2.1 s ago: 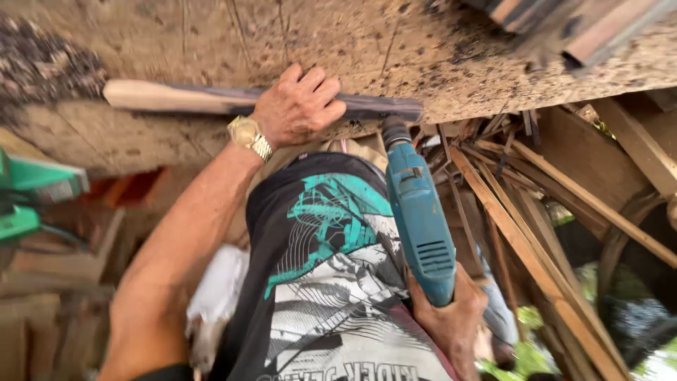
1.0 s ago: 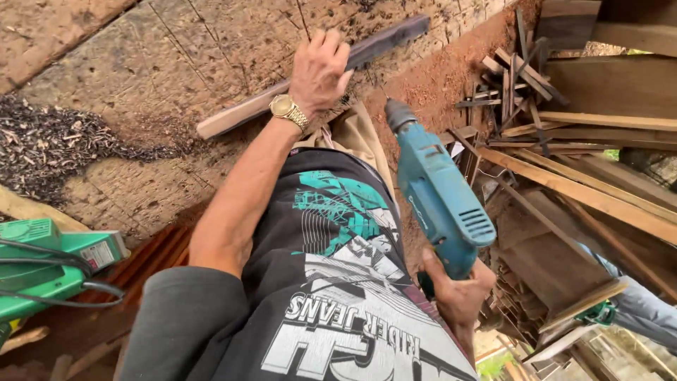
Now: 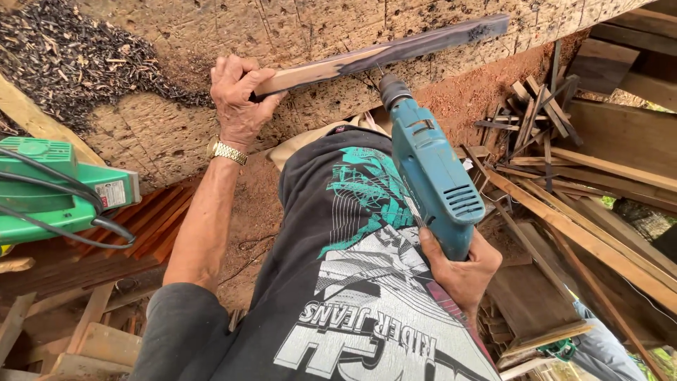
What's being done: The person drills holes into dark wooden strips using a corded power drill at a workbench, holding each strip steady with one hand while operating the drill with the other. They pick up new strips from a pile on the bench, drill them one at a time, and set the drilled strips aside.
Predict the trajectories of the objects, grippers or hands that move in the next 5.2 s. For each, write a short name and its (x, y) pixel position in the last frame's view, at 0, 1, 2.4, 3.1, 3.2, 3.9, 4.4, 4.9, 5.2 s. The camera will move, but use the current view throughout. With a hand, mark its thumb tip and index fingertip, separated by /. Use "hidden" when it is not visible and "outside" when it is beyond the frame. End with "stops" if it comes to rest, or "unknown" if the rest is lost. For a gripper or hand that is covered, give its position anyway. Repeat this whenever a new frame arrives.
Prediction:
teal power drill: (434, 169) (426, 167) (412, 158) (404, 157) stops
dark wooden strip with a pale end: (370, 57) (369, 60) (341, 50) (336, 49) (335, 49) (334, 49) stops
left hand: (284, 93)/(272, 75) (281, 93)/(269, 76) (313, 77)/(295, 61) (314, 71)/(293, 68) stops
right hand: (424, 230)/(435, 223) (419, 226)/(432, 220) (415, 219)/(424, 216) (412, 217)/(423, 199) (410, 217)/(423, 192) (405, 223)/(422, 192) (405, 224)/(422, 190) stops

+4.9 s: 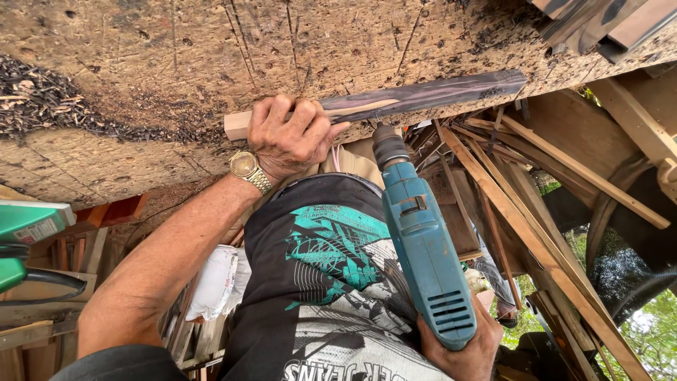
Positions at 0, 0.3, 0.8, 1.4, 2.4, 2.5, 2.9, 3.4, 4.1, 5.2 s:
teal power drill: (423, 240) (424, 240) (424, 238) (424, 235) (423, 230) (424, 235) (417, 228) (419, 203) (533, 263) (459, 238)
dark wooden strip with a pale end: (374, 104) (375, 103) (373, 102) (371, 101) (373, 94) (373, 98) (377, 99) (381, 88) (385, 88) (289, 31)
left hand: (343, 124)/(320, 122) (344, 124)/(321, 123) (343, 123)/(319, 124) (342, 124)/(319, 123) (341, 121)/(318, 122) (341, 122)/(319, 122) (342, 122)/(318, 119) (350, 106)/(318, 104) (360, 105)/(325, 86) (321, 32)/(333, 21)
right hand: (422, 311)/(444, 279) (422, 311)/(444, 280) (423, 308)/(441, 278) (424, 307)/(444, 277) (420, 300)/(438, 273) (421, 300)/(439, 273) (418, 298)/(437, 267) (418, 269)/(446, 266) (515, 318)/(523, 308) (432, 279)/(433, 276)

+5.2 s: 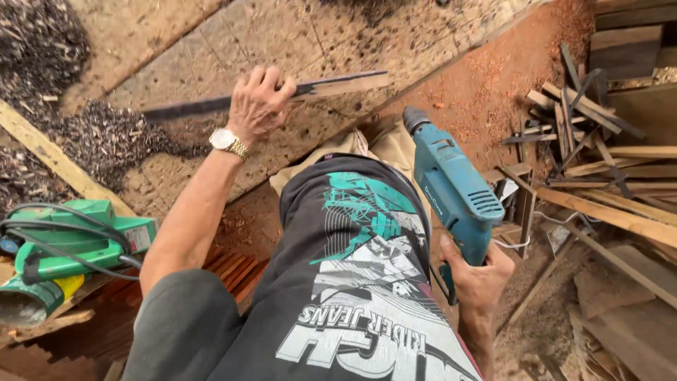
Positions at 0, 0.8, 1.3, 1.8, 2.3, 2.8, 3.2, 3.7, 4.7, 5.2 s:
teal power drill: (453, 188) (418, 184) (416, 180) (413, 178) (425, 172) (427, 158) (424, 161) (413, 161) (418, 171) (419, 170)
dark wooden strip with a pale end: (267, 97) (281, 104) (277, 105) (276, 105) (273, 106) (272, 100) (267, 99) (263, 98) stops
left hand: (287, 93)/(285, 83) (286, 112)/(280, 97) (282, 115)/(277, 97) (283, 112)/(276, 96) (332, 117)/(307, 98) (334, 106)/(326, 88) (330, 103)/(323, 90) (325, 97)/(319, 93) stops
right hand: (447, 239)/(453, 240) (415, 238)/(429, 228) (412, 233)/(426, 220) (410, 230)/(423, 218) (423, 223)/(439, 213) (425, 207)/(443, 203) (427, 211)/(440, 210) (420, 207)/(433, 184) (430, 217)/(440, 184) (429, 217)/(440, 184)

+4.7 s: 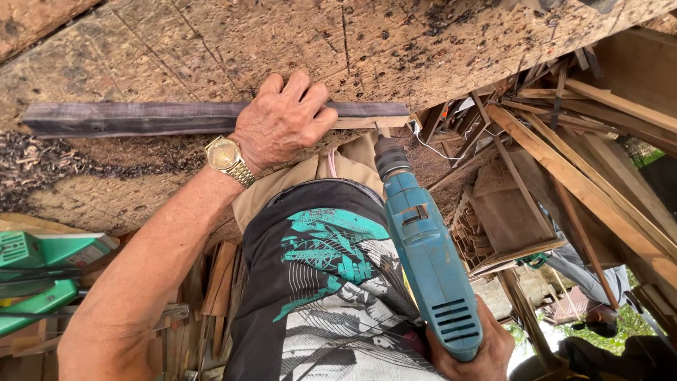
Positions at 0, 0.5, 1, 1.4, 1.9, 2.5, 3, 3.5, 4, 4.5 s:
right hand: (433, 323)/(452, 285) (433, 323)/(451, 284) (431, 315)/(449, 282) (432, 317)/(447, 282) (430, 317)/(449, 280) (430, 315)/(448, 280) (430, 314)/(449, 278) stops

